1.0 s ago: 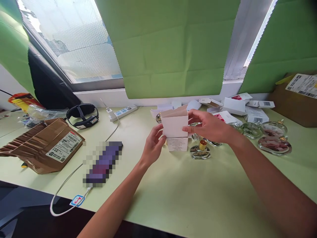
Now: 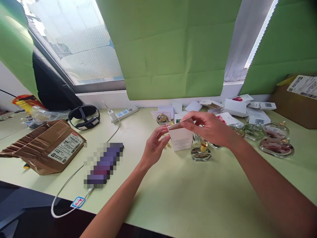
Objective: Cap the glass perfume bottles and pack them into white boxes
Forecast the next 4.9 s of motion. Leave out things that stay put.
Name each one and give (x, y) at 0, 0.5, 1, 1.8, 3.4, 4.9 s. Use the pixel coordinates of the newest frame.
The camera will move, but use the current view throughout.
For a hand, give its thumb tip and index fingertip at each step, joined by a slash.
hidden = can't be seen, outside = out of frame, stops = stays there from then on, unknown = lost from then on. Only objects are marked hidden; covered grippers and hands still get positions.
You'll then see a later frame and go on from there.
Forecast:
white cardboard insert sleeve: (180, 128) (181, 129) (182, 132) (181, 134) hidden hidden
round glass perfume bottle with gold cap: (201, 153) (201, 153) (201, 153) (201, 153) hidden (181, 133)
right hand: (182, 124)/(182, 127) (181, 130)/(182, 130) (180, 131)/(185, 137) (181, 131)/(184, 135) unknown

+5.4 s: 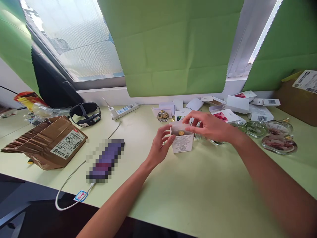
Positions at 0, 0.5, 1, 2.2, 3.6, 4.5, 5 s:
white perfume box with printed text: (183, 143) (183, 142) (183, 143) (183, 142) (187, 141) (151, 119) (148, 117)
white perfume box with white flower picture: (180, 118) (180, 118) (180, 118) (180, 118) (180, 118) (180, 118) (184, 123)
left hand: (174, 137)/(172, 128) (174, 137)/(176, 133) (173, 136)/(174, 132) (173, 137)/(179, 136) (176, 143)/(183, 136) (147, 117)/(143, 109) (186, 118)/(179, 108)
right hand: (186, 129)/(184, 125) (189, 136)/(185, 128) (187, 128)/(185, 126) (187, 136)/(181, 132) unknown

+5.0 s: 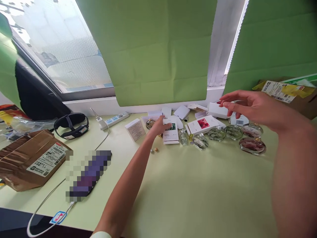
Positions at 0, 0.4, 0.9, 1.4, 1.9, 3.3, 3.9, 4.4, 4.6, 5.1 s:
white perfume box with white flower picture: (170, 131) (170, 131) (168, 118) (171, 118) (173, 118) (173, 117) (172, 114) (171, 113) (172, 113) (176, 114)
left hand: (172, 126)/(166, 117) (168, 121)/(167, 112) (163, 105)/(161, 94) (162, 104)/(161, 98) (164, 103)/(164, 97) (162, 103)/(164, 100) (161, 102)/(165, 99) (162, 103)/(166, 100) stops
right hand: (222, 104)/(219, 103) (206, 111)/(207, 108) (190, 137)/(182, 106) (187, 142)/(174, 118) (188, 139)/(176, 118) (185, 134)/(178, 122) (187, 128)/(182, 124) (189, 124)/(182, 122) (187, 125)/(183, 123) (187, 126)/(181, 102)

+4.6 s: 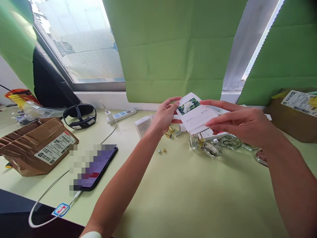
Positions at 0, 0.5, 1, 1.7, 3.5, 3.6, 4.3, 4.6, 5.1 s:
white perfume box with white flower picture: (194, 113) (196, 114) (194, 118) (191, 113) (192, 153) (191, 152) (185, 152) (189, 152) (174, 136)
left hand: (179, 102)/(184, 100) (181, 102)/(184, 99) (181, 101)/(184, 99) (181, 99)/(182, 94) (191, 144)/(200, 140) (188, 144)/(195, 144) (176, 136)/(183, 138) (179, 135)/(184, 136) (168, 124)/(172, 127)
right hand: (213, 127)/(207, 125) (211, 129)/(205, 102) (206, 136)/(196, 122) (201, 132)/(192, 118) unknown

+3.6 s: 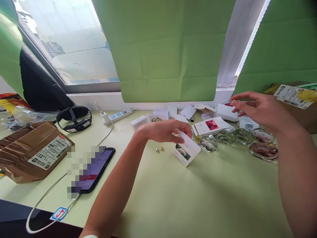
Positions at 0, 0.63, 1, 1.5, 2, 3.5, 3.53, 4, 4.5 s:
white perfume box with white flower picture: (186, 149) (182, 150) (185, 150) (170, 135) (173, 137) (170, 137) (169, 139) (167, 142) (169, 143)
uncapped clear glass perfume bottle: (190, 139) (190, 139) (190, 139) (190, 139) (190, 139) (193, 135) (194, 134) (203, 128) (183, 135)
left hand: (184, 142)/(190, 141) (172, 134)/(179, 136) (175, 133)/(180, 134) (164, 123)/(167, 126) (170, 129)/(173, 122) (161, 126)/(173, 123) (160, 126)/(171, 124) (171, 126)/(170, 121) (172, 129)/(176, 126)
right hand: (231, 103)/(231, 102) (217, 138)/(213, 131) (210, 149)/(210, 140) (213, 146)/(212, 139) (188, 137)/(195, 125) (198, 132)/(197, 116) (199, 131)/(198, 115) (208, 124)/(208, 108) (187, 135)/(185, 123)

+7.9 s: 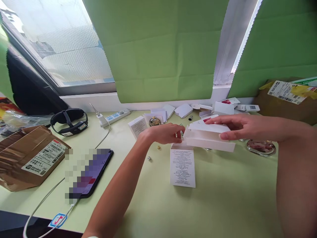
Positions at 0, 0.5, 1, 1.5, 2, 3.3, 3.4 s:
white perfume box with white flower picture: (182, 166) (182, 166) (182, 166) (182, 166) (183, 165) (183, 151) (184, 151)
white cardboard insert sleeve: (209, 136) (200, 133) (200, 121) (200, 121) (210, 121) (186, 126) (183, 125)
left hand: (180, 142)/(183, 139) (193, 135)/(204, 117) (190, 119)/(197, 113) (197, 121)/(202, 116) (183, 158)/(180, 152) (183, 149)/(175, 135) (183, 149)/(174, 133)
right hand: (224, 136)/(209, 122) (211, 126)/(199, 127) (207, 126)/(198, 109) (204, 127)/(199, 123) (212, 125)/(202, 116) (194, 136)/(179, 115) (192, 135)/(178, 114)

